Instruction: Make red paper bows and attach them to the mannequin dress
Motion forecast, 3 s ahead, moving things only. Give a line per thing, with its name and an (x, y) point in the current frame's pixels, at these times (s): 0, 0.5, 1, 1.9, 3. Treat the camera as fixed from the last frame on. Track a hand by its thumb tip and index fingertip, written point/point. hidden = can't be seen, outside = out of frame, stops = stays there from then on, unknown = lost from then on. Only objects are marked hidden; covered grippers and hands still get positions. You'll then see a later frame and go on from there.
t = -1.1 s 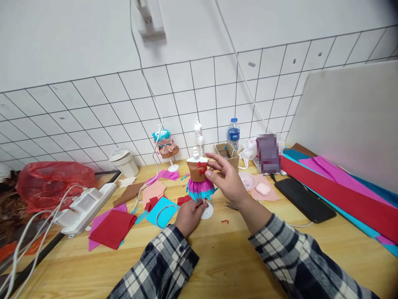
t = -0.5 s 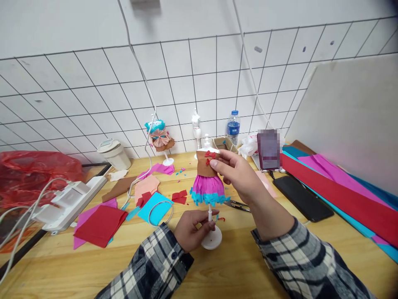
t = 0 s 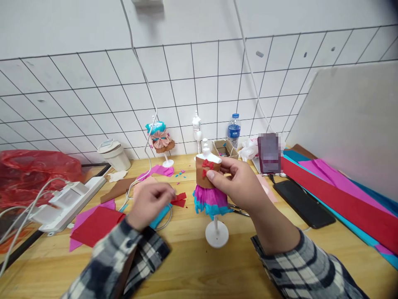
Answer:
mini mannequin in brown top and magenta-blue skirt: (211, 194) (198, 207) (198, 212) stops
small red paper bow: (208, 168) (191, 184) (191, 187) (187, 197) (189, 189)
left hand: (179, 197)/(177, 204) (185, 198)/(183, 198) (183, 198)/(182, 201) (179, 198)/(178, 200) (185, 200)/(184, 204)
right hand: (206, 173)/(201, 168) (192, 192)/(188, 179) (190, 196)/(187, 182) (187, 206)/(182, 188) (189, 201)/(187, 184)

